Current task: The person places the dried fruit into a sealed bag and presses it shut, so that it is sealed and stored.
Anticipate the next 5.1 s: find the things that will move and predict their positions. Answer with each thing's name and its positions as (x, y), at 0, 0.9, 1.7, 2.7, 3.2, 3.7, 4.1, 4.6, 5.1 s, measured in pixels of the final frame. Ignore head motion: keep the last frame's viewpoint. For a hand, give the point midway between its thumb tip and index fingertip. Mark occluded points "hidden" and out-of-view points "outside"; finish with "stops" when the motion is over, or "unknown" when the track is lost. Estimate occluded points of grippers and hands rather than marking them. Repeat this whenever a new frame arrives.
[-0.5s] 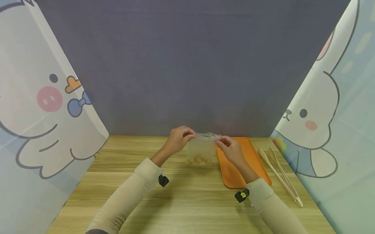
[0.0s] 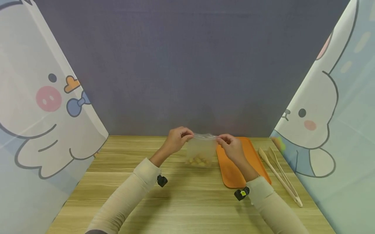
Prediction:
clear zip bag of dried fruit: (201, 151) (202, 153) (204, 156) (203, 159) (202, 160) (201, 161) (201, 162) (202, 158) (200, 157)
left hand: (193, 138) (191, 144) (195, 148) (199, 149) (200, 150) (203, 150) (203, 150) (195, 147) (194, 147)
right hand: (217, 140) (216, 144) (213, 146) (211, 148) (208, 150) (205, 151) (204, 150) stops

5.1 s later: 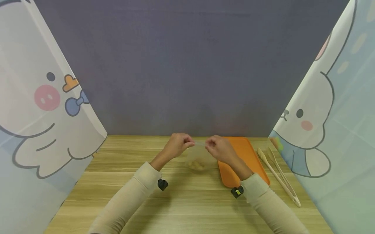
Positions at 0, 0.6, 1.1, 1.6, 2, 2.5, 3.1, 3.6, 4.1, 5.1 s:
clear zip bag of dried fruit: (199, 157) (198, 158) (199, 158) (197, 155) (198, 155) (198, 155) (198, 159) (196, 169) stops
left hand: (193, 147) (196, 146) (196, 146) (193, 144) (191, 143) (188, 142) (186, 149) (184, 157) (184, 150) (182, 153)
right hand: (205, 148) (197, 146) (200, 146) (208, 147) (213, 148) (216, 149) (215, 152) (213, 160) (209, 154) (205, 154)

